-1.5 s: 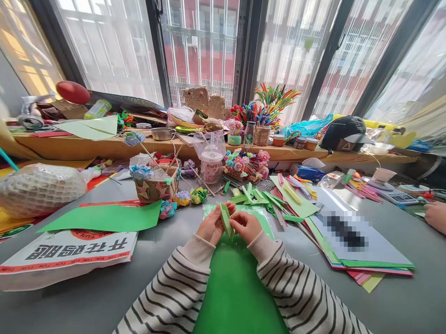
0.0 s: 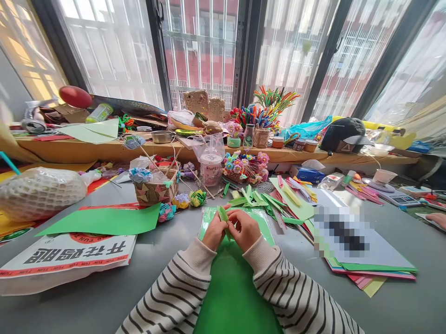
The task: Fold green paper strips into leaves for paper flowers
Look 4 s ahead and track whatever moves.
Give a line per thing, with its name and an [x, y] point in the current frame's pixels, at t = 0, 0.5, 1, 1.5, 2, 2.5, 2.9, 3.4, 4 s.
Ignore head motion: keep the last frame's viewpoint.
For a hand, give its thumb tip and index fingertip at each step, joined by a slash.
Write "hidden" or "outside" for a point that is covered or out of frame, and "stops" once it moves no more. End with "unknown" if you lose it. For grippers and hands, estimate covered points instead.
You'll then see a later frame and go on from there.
folded green paper leaf: [224, 218] [225, 225] [227, 225] [221, 234] [222, 240] [222, 240] [222, 240] [219, 233] [229, 229]
light green paper strip: [224, 215] [225, 224] [227, 222] [233, 216] [233, 214] [232, 219] [234, 219] [235, 224] [231, 225]
left hand: [229, 226]/[229, 203] [223, 211]/[232, 205] [228, 215]/[234, 206] [224, 211]/[218, 201] [230, 219]/[231, 217] [228, 215]/[229, 215] [234, 223]/[233, 220] [219, 217]/[211, 232] [230, 220]/[228, 221]
right hand: [230, 223]/[229, 224] [229, 222]/[228, 222] [229, 221]/[229, 222] [236, 214]/[238, 215] [236, 216]/[239, 204] [239, 217]/[238, 215] [239, 216]/[240, 208] [236, 216]/[240, 217] [231, 221]/[234, 223]

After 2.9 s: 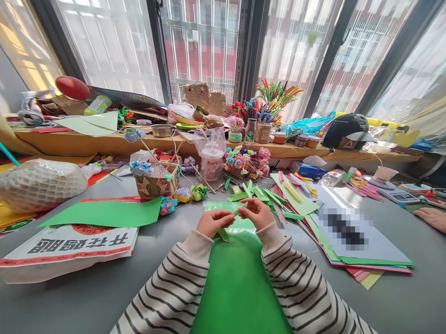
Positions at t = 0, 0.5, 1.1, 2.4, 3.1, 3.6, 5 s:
folded green paper leaf: [222, 234] [220, 226] [230, 222] [232, 218] [238, 231] [238, 223] [236, 216]
light green paper strip: [235, 213] [236, 218] [231, 219] [232, 218] [238, 231] [239, 221] [237, 215]
left hand: [235, 217]/[234, 214] [220, 211]/[212, 225] [231, 214]/[228, 215] [237, 218]/[233, 215] [241, 223]/[243, 224] [239, 221]/[238, 232] [238, 218]/[245, 216]
right hand: [240, 210]/[241, 203] [237, 210]/[240, 211] [232, 215]/[234, 217] [234, 215]/[236, 215] [234, 214]/[237, 215] [236, 215]/[231, 216] [237, 211]/[236, 207]

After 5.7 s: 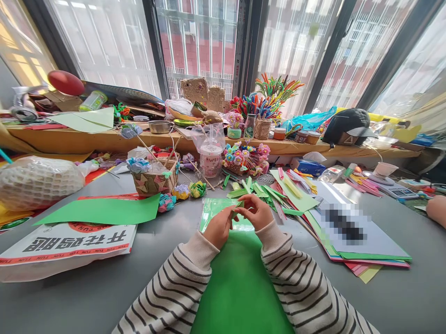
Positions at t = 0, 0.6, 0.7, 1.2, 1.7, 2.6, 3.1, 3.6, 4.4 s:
folded green paper leaf: [234, 212] [234, 216] [234, 217] [234, 215] [233, 228] [233, 230] [220, 210] [210, 204] [209, 204]
light green paper strip: [235, 212] [235, 216] [235, 216] [235, 215] [234, 226] [233, 229] [220, 210] [210, 202] [209, 203]
light green paper strip: hidden hidden hidden hidden hidden hidden [247, 189] [230, 192] [226, 208]
left hand: [232, 215]/[240, 208] [235, 213]/[237, 226] [236, 216]/[238, 224] [238, 218]/[239, 224] [239, 221]/[243, 223] [238, 222]/[240, 225] [223, 206]/[225, 208] [222, 200]/[220, 201] [223, 203]/[215, 208]
right hand: [236, 209]/[238, 202] [241, 212]/[236, 212] [240, 213]/[235, 213] [238, 212]/[239, 211] [237, 207]/[237, 211] [236, 211]/[231, 216] [244, 206]/[246, 198] [243, 201]/[237, 198] [232, 212]/[232, 214]

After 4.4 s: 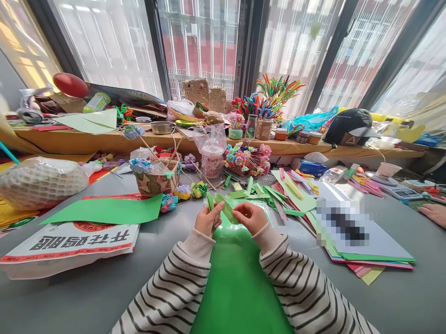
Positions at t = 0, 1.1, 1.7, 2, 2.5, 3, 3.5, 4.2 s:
left hand: [225, 204]/[217, 209] [232, 208]/[230, 211] [227, 205]/[227, 208] [225, 203]/[224, 203] [220, 200]/[221, 203] [220, 200]/[219, 202] [226, 203]/[225, 213] [223, 203]/[229, 204]
right hand: [233, 212]/[233, 214] [237, 211]/[230, 206] [237, 211]/[228, 204] [234, 215]/[227, 208] [236, 213]/[230, 210] [235, 214]/[230, 211] [236, 215]/[229, 210] [235, 212]/[233, 209]

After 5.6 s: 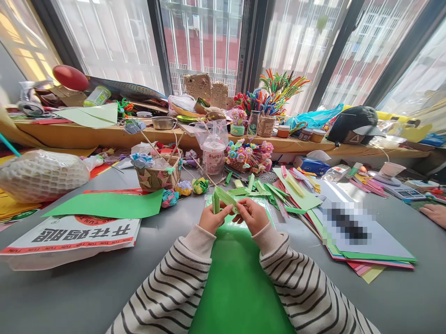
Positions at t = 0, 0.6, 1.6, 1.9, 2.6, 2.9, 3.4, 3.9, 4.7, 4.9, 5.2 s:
folded green paper leaf: [216, 203] [216, 203] [217, 204] [216, 204] [214, 204] [215, 204] [210, 203] [210, 203] [208, 202] [207, 201] [204, 201]
light green paper strip: [216, 203] [216, 203] [217, 204] [216, 203] [214, 203] [215, 203] [210, 202] [210, 202] [208, 201] [207, 201] [204, 200]
left hand: [234, 206]/[231, 210] [234, 207]/[230, 208] [233, 206]/[231, 216] [231, 205]/[225, 216] [233, 205]/[226, 211] [232, 205]/[227, 211] [228, 201]/[230, 200] [227, 201]/[226, 208] [227, 200]/[227, 206] [226, 199]/[225, 204] [222, 197]/[221, 204]
right hand: [237, 204]/[237, 208] [237, 205]/[235, 211] [239, 210]/[236, 208] [239, 210]/[234, 207] [237, 208]/[238, 211] [237, 209]/[236, 208] [238, 210]/[232, 204] [238, 211]/[226, 201] [236, 211]/[228, 201] [234, 213]/[228, 203] [236, 210]/[233, 208]

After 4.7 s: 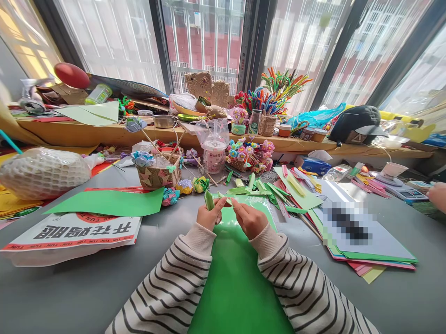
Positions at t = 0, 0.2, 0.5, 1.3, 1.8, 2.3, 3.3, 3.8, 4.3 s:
light green paper strip: [227, 200] [226, 201] [225, 200] [223, 201] [223, 202] [223, 202] [227, 204] [236, 204] [229, 208]
left hand: [227, 198]/[228, 205] [227, 198]/[226, 202] [223, 196]/[221, 203] [227, 199]/[227, 200] [226, 198]/[221, 207] [221, 196]/[217, 204] [223, 197]/[223, 197] [220, 193]/[227, 196] unknown
right hand: [237, 209]/[229, 200] [234, 212]/[228, 202] [236, 209]/[234, 206] [233, 210]/[231, 213] [232, 211]/[231, 212] [231, 211]/[231, 213] [233, 209]/[234, 212] [236, 206]/[237, 209] [230, 211]/[231, 212]

